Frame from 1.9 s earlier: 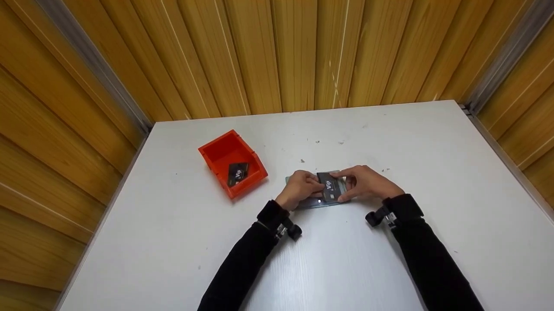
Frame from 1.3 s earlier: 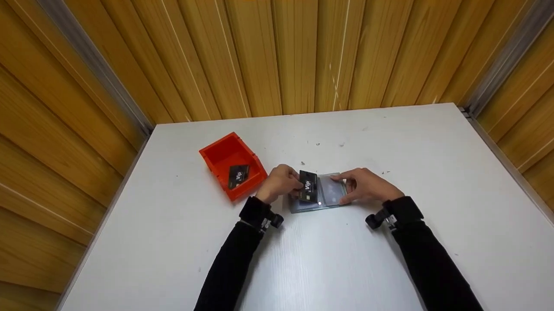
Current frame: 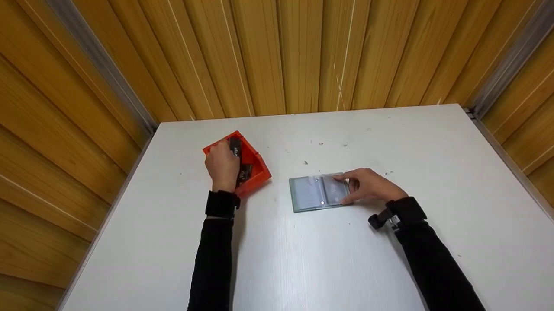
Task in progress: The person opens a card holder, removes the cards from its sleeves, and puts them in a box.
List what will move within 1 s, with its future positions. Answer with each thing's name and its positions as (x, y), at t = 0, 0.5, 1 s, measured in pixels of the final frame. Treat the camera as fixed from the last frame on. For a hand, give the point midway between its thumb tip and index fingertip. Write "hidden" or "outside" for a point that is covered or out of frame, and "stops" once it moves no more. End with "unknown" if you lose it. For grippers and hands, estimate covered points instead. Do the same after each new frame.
black VIP card: (235, 150) (245, 169) (252, 171)
left hand: (235, 153) (242, 166) (248, 163)

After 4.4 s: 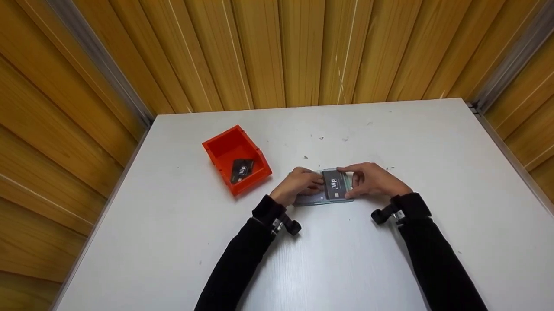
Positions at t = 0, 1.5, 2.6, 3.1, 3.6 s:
black VIP card: (334, 184) (336, 183) (335, 185) (327, 184) (315, 184)
left hand: (328, 182) (331, 178) (335, 185) (326, 186) (313, 183)

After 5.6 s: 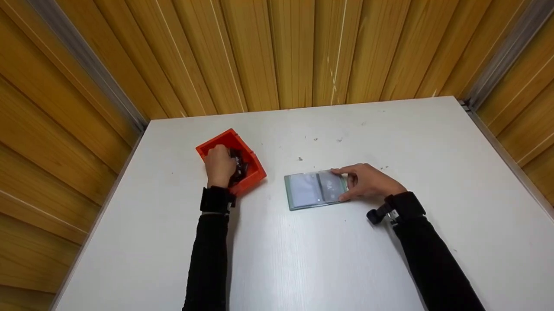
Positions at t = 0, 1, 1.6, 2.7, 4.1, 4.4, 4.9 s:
black VIP card: (236, 162) (244, 167) (247, 168) (238, 173) stops
left hand: (233, 162) (238, 165) (241, 168) (289, 162) (308, 183) (315, 167) (320, 191)
right hand: (340, 189) (340, 189) (340, 188) (340, 188) (345, 196) (325, 199) (338, 189)

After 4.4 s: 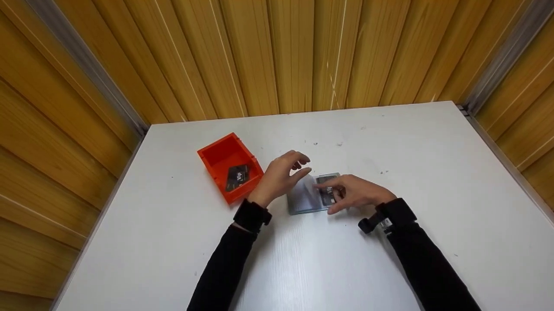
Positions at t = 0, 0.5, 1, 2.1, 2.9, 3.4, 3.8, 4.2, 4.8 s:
black VIP card: (328, 191) (328, 191) (328, 191) (331, 190) (331, 191) (332, 191) (329, 191) (323, 191) (308, 186)
left hand: (315, 172) (320, 196) (323, 189) (324, 187) (327, 191) (331, 191) (329, 193) (322, 193) (307, 187)
right hand: (325, 203) (338, 193) (341, 194) stops

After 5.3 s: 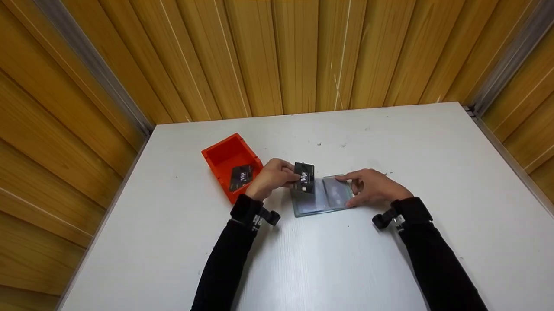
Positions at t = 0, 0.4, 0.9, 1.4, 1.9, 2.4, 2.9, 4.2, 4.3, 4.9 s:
black VIP card: (304, 178) (296, 172) (287, 166) (273, 159) (253, 153) (239, 154) (234, 163) (250, 171) (250, 172) hidden
left hand: (304, 180) (295, 173) (285, 167) (271, 160) (251, 155) (236, 155) (231, 166) (244, 171) (244, 170) (263, 158)

